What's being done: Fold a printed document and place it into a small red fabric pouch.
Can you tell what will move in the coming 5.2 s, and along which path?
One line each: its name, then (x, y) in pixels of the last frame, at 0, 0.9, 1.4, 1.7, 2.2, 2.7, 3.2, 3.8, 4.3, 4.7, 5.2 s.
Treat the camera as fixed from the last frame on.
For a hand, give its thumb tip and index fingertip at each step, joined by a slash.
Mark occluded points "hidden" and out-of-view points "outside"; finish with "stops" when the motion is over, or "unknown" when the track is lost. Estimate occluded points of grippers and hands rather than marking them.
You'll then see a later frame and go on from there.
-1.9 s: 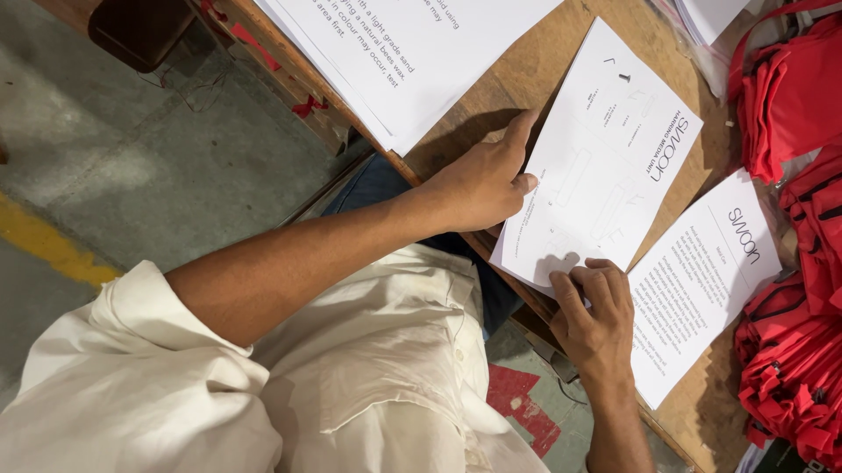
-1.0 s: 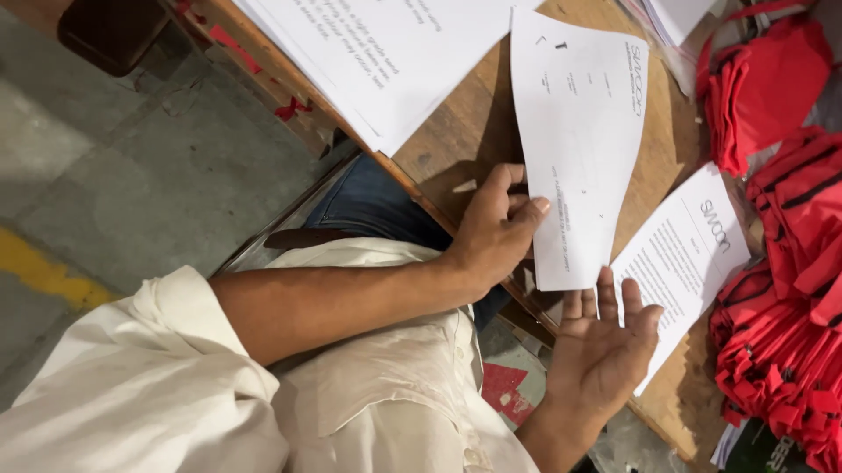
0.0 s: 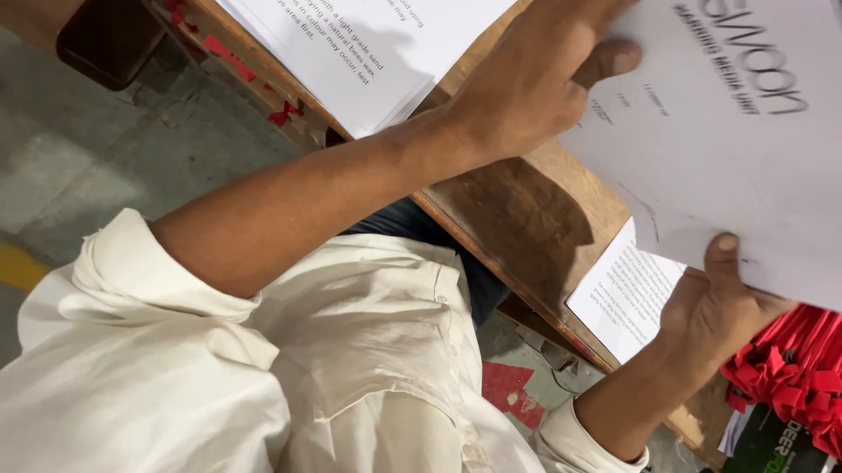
white printed Swoon instruction document: (717, 138) (672, 135) (574, 160) (549, 146) (538, 140) (538, 139) (536, 146) (520, 175) (521, 166) stops
left hand: (628, 55)/outside (594, 58)/outside (517, 84)/(510, 88) (511, 74)/(514, 103) (509, 71)/(513, 98) (511, 77)/(512, 103) (510, 100)/(506, 92) (517, 124)/(543, 65) (509, 122)/(536, 80) (516, 110)/(540, 94) (515, 117)/(530, 98)
right hand: (722, 237)/(762, 229) (655, 231)/(677, 219) (628, 232)/(643, 215) (573, 237)/(571, 175) (513, 228)/(497, 181) (513, 227)/(499, 179) (477, 242)/(500, 185) (533, 154)/(562, 112) (535, 180)/(569, 151) (554, 278)/(571, 247) (537, 303)/(539, 253)

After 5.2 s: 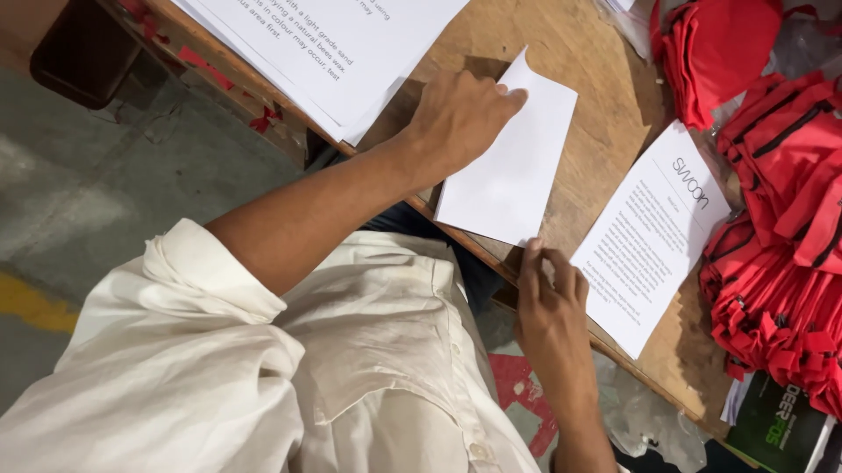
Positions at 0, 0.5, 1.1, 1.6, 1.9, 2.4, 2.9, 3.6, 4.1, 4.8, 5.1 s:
white printed Swoon instruction document: (512, 155) (547, 160) (560, 126) (546, 125) (541, 124) (548, 124) (544, 117) (541, 107) (546, 122) (539, 129) (534, 130)
left hand: (500, 105)/(514, 86) (525, 95)/(608, 88) (498, 209)/(508, 186) (497, 205)/(497, 184) (497, 208)/(504, 178) (511, 195)/(503, 192) (527, 177)/(565, 157) (513, 186)/(554, 154) (521, 141)/(562, 108) (514, 88)/(558, 47) (529, 73)/(535, 27)
right hand: (535, 289)/(533, 239) (585, 190)/(581, 200) (579, 192)/(597, 161) (553, 195)/(548, 157) (553, 200)/(541, 156) (570, 190)/(603, 153) (569, 226)/(564, 193) (568, 214)/(573, 174) (564, 215)/(576, 181) (572, 146)/(574, 133) (552, 118)/(584, 102)

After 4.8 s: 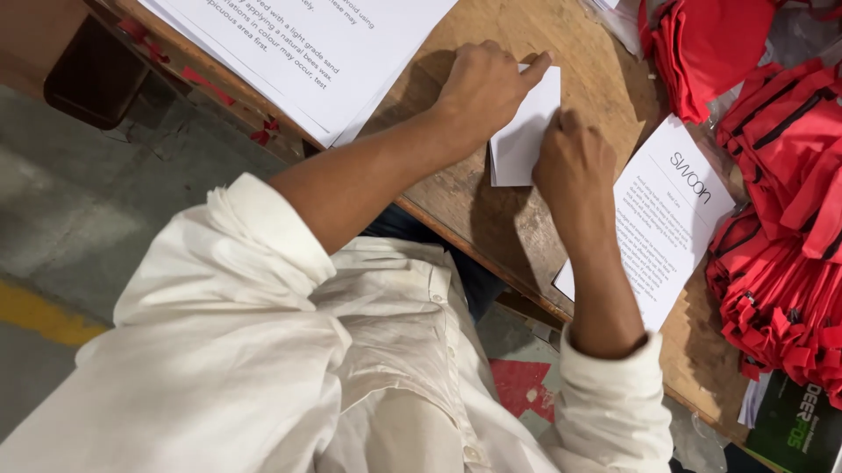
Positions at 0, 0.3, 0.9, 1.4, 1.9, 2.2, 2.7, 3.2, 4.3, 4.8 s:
white printed Swoon instruction document: (525, 127) (520, 129) (522, 122) (523, 127) (553, 52) (556, 55) (639, 130) (710, 69) (612, 68) (652, 108)
red zip pouch marked HARDWARE: hidden hidden hidden hidden hidden (549, 68) (549, 68) (549, 68) (540, 92) (545, 79)
left hand: (499, 88)/(539, 46) (512, 73)/(515, 27) (526, 73)/(508, 63) (527, 81)/(510, 68) (475, 0)/outside outside (597, 101)/(583, 82) (564, 131)/(569, 107) (476, 108)/(475, 106) (520, 119)/(511, 130)
right hand: (558, 143)/(559, 130) (537, 116)/(568, 99) (704, 54)/(701, 32) (717, 39)/(714, 37) unknown

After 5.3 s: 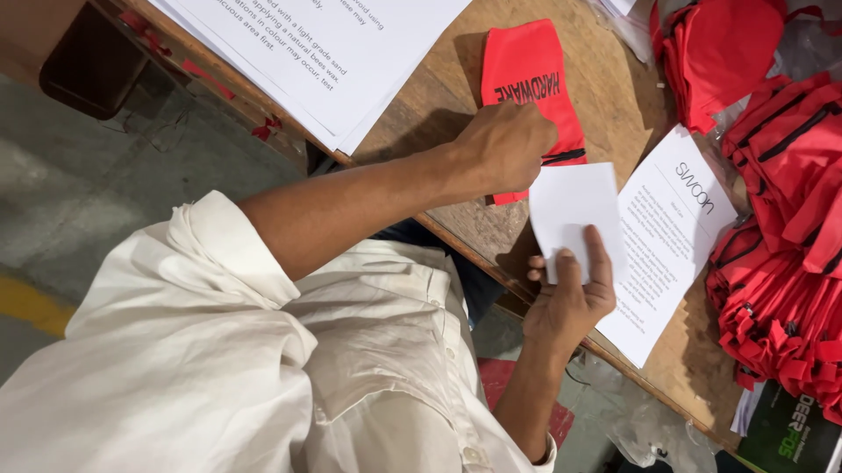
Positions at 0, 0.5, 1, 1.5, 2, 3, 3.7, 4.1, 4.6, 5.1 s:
white printed Swoon instruction document: (576, 223) (579, 220) (568, 216) (560, 214) (548, 211) (525, 202) (558, 197) (548, 207) (548, 208) (564, 195)
red zip pouch marked HARDWARE: (530, 100) (527, 100) (530, 102) (521, 97) (529, 89) (538, 94) (558, 95) (546, 93) (551, 92) (598, 103)
left hand: (522, 147)/(521, 152) (520, 152)/(515, 152) (537, 157)/(538, 150) (546, 145)/(549, 144) (545, 140)/(550, 138) (531, 153)/(525, 155) (512, 167)/(541, 108) (559, 165)/(561, 157) (588, 155)/(572, 154) (538, 140)/(544, 130)
right hand: (567, 252)/(586, 227) (568, 247)/(592, 221) (560, 246)/(571, 217) (605, 225)/(623, 214) (578, 221)/(595, 204) (552, 242)/(556, 228) (576, 238)/(579, 227) (574, 240)/(581, 228) (578, 236)/(581, 223) (591, 232)/(594, 224)

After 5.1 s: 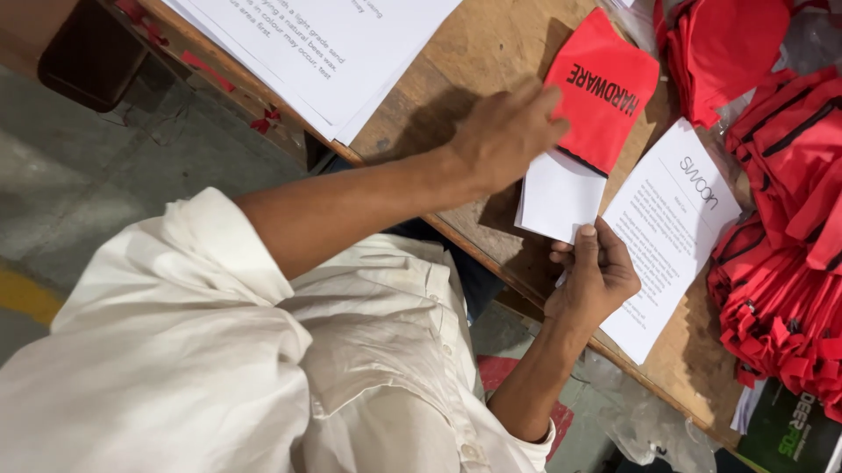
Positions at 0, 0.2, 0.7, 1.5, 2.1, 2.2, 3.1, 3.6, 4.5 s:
white printed Swoon instruction document: (562, 189) (573, 187) (561, 206) (593, 211) (575, 186) (571, 187) (543, 195) (544, 188) hidden
red zip pouch marked HARDWARE: (596, 95) (600, 95) (562, 103) (596, 119) (546, 137) (542, 140) stops
left hand: (535, 133)/(541, 123) (539, 132)/(555, 87) (563, 169)/(557, 154) (577, 187)/(559, 190) (574, 186)/(562, 181) (568, 193)/(561, 177) (529, 194)/(530, 179) (527, 175)/(520, 171) (522, 209)/(528, 173)
right hand: (588, 227)/(592, 218) (594, 228)/(596, 218) (588, 224)/(590, 216) (574, 223)/(572, 223) (566, 198)/(595, 202) (567, 199)/(601, 200) (559, 196)/(594, 184) (576, 189)/(578, 178) (544, 209)/(555, 207)

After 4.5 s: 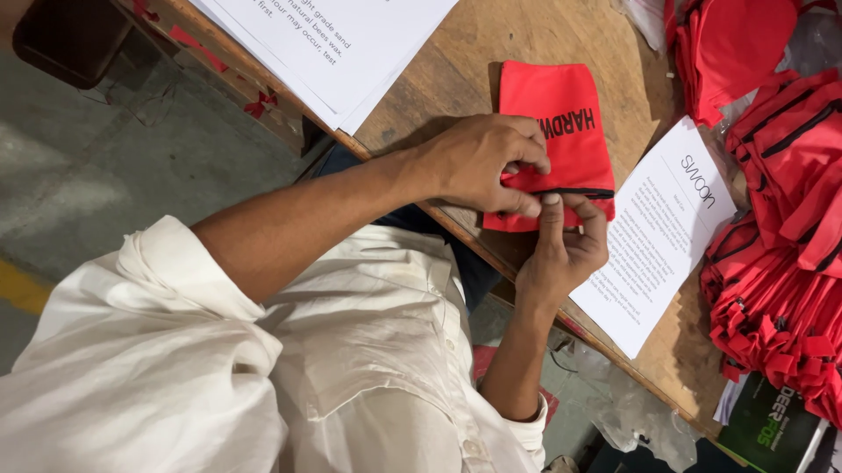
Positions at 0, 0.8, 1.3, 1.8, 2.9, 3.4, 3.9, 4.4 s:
red zip pouch marked HARDWARE: (554, 145) (554, 132) (551, 131) (542, 122) (530, 120) (531, 139) hidden hidden
left hand: (530, 209)/(537, 172) (521, 176)/(517, 175) (523, 176)/(509, 170) (516, 180)/(516, 169) (525, 183)/(534, 179) (510, 155)/(523, 163) (495, 151)/(503, 157) (496, 90)/(511, 61)
right hand: (550, 209)/(561, 207) (534, 194)/(586, 177) (526, 188)/(584, 175) (553, 183)/(584, 178) (560, 181)/(565, 171) (558, 184)/(583, 161) unknown

